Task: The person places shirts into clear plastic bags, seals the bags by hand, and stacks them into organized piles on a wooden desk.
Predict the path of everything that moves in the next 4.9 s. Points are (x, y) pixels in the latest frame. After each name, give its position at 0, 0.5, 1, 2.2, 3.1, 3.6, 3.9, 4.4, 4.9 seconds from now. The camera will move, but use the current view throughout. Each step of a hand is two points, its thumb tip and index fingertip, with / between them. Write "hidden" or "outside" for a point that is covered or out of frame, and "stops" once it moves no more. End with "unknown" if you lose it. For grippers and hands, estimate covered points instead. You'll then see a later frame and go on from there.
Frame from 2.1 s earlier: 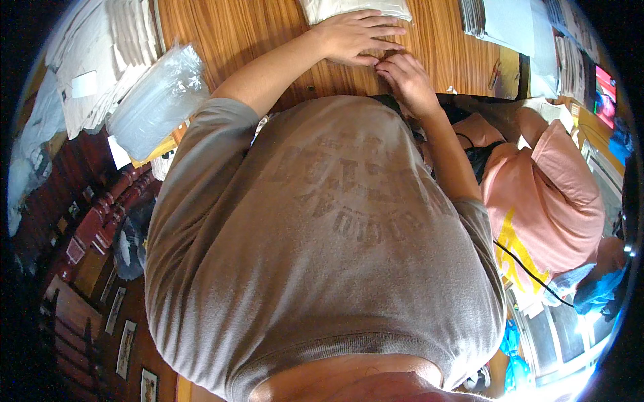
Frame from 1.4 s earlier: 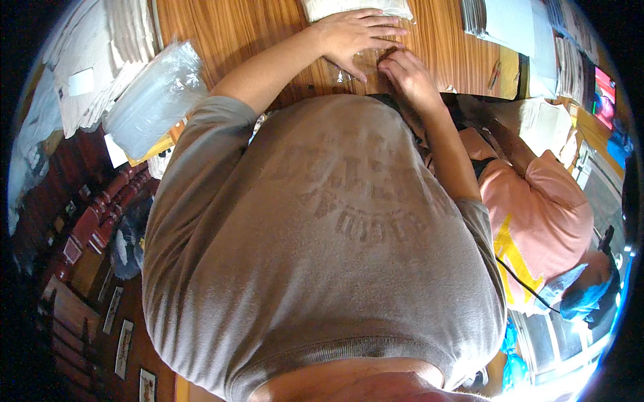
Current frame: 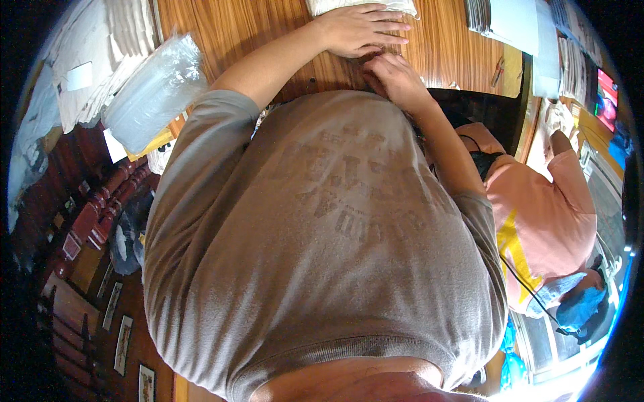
clear plastic bag: (360, 10) (363, 11) (361, 10) (391, 51) (391, 55) stops
left hand: (378, 49)/(407, 37) (376, 50)/(406, 37) (373, 49)/(408, 36) (375, 63)/(410, 37) (371, 68)/(411, 37) (371, 75)/(411, 37) (373, 70)/(410, 37) (367, 68)/(410, 38) (368, 79)/(409, 35)
right hand: (371, 75)/(369, 65) (379, 78)/(372, 68) (379, 69)/(375, 62) (395, 62)/(404, 69) (378, 64)/(386, 76) (377, 65)/(384, 75) (386, 69)/(389, 78) (377, 65)/(384, 78) (380, 69)/(382, 74)

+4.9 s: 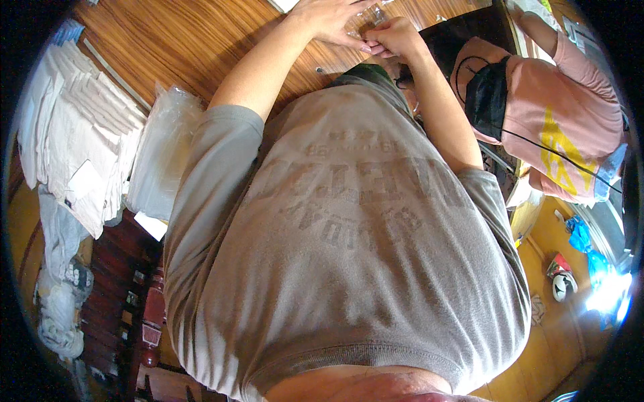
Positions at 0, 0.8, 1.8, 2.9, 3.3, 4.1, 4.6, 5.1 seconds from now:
clear plastic bag: (366, 20) (356, 19) (343, 24) (344, 25) (344, 25) (354, 24) (347, 26) (358, 24)
left hand: (363, 48)/outside (355, 35)/outside (353, 40)/outside (351, 50)/outside stops
right hand: (365, 35)/(369, 38) (368, 36)/(364, 26) (365, 38)/(356, 29) (358, 36)/(356, 31) (372, 36)/(362, 30) (375, 38)/(378, 35) (371, 33)/(364, 26) (379, 36)/(380, 32)

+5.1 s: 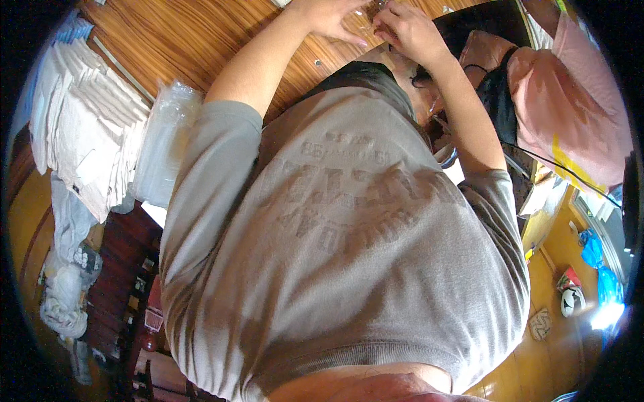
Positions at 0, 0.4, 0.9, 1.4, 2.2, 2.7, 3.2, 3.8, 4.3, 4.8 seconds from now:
folded cream shirt with tag: (282, 2) (282, 2) (282, 2) (282, 2) (282, 2) (282, 2) (282, 2) outside outside outside
clear plastic bag: (360, 16) (352, 16) (349, 18) (355, 19) (361, 19) (355, 21) (339, 8) outside outside outside
left hand: (359, 42)/outside (358, 43)/outside (356, 46)/outside (357, 47)/outside (362, 45)/outside (362, 31)/outside (346, 60)/(348, 20) outside outside (266, 2)/(260, 4)
right hand: (382, 28)/(382, 23) (371, 31)/(373, 22) (375, 30)/(365, 21) (379, 30)/(376, 22) (381, 28)/(384, 21) (385, 32)/(379, 21) (401, 35)/(390, 8) (371, 23)/(358, 12) outside outside

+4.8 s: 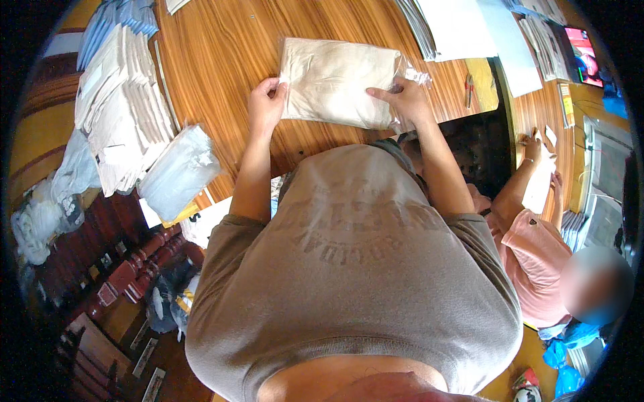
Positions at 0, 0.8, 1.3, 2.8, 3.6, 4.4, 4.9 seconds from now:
folded cream shirt with tag: (339, 82) (362, 72) (331, 46) (328, 70) stops
clear plastic bag: (348, 83) (321, 77) (146, 109) (275, 208) hidden hidden hidden
clear plastic bag: hidden hidden hidden hidden (205, 148) (146, 205) (147, 200)
stack of clear plastic bags: (179, 173) (179, 173) (179, 173) (179, 173) (179, 173) (173, 186) (173, 186)
left hand: (286, 83)/(282, 82) (258, 89)/(260, 88) (100, 204)/(98, 205) (275, 202)/(280, 198) (240, 201)/(234, 176) (149, 194)/(130, 195) (187, 197)/(140, 195)
right hand: (372, 92)/(384, 86) (389, 76)/(392, 67) (366, 76)/(356, 68) (276, 219)/(266, 214) (228, 115)/(228, 109) (101, 216)/(102, 202) (107, 192)/(108, 187)

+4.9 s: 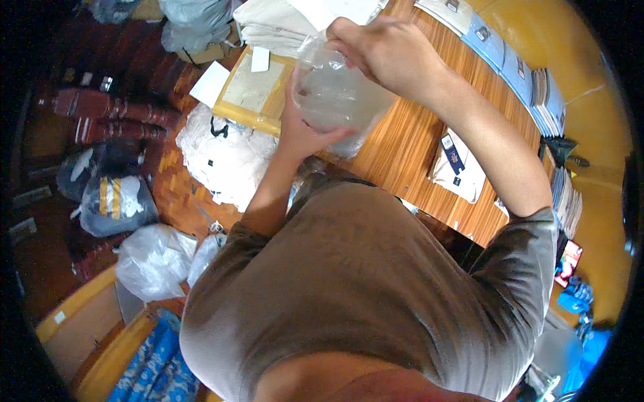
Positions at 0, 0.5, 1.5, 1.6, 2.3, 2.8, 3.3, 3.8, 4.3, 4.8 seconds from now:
clear plastic bag: (337, 85) (537, 64) (483, 121) (483, 118) (469, 94) (468, 104) (464, 112) (457, 132) (466, 138) (470, 139)
stack of clear plastic bags: (337, 104) (331, 91) (315, 100) stops
left hand: (350, 130)/(300, 66) (320, 113)/(328, 77) (473, 111)/(471, 114) (474, 106)/(472, 110) (445, 90)/(447, 90) (438, 107)/(433, 104) (432, 122)/(424, 119) (431, 133)/(421, 132) (439, 155)/(440, 147) (448, 151)/(447, 143)

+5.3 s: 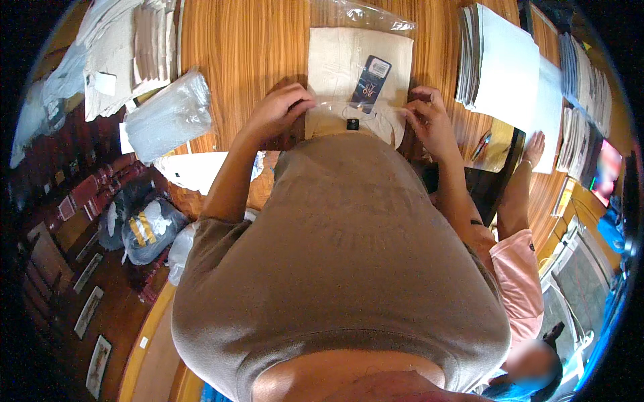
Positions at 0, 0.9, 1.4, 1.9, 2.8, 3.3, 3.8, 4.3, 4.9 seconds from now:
folded cream shirt with tag: (358, 82) (341, 85) (317, 110) (264, 214) (331, 54) (334, 68) stops
clear plastic bag: (360, 60) (342, 67) (340, 89) (317, 132) (342, 50) (341, 58) (343, 60) (347, 68) (349, 72)
left hand: (309, 104)/(310, 102) (382, 145)/(383, 133) (326, 153)/(337, 139) (250, 59)/(279, 39) (369, 81)/(388, 69) (376, 100)/(400, 86) (376, 100)/(404, 88) (370, 104)/(405, 95) (377, 106)/(404, 95)
right hand: (405, 112)/(408, 107) (371, 84)/(368, 100) (372, 136)/(358, 144) (371, 123)/(377, 114) (392, 109)/(396, 99) (408, 131)/(404, 122) (384, 127)/(384, 116) (362, 129)/(366, 111) (362, 147)/(359, 136)

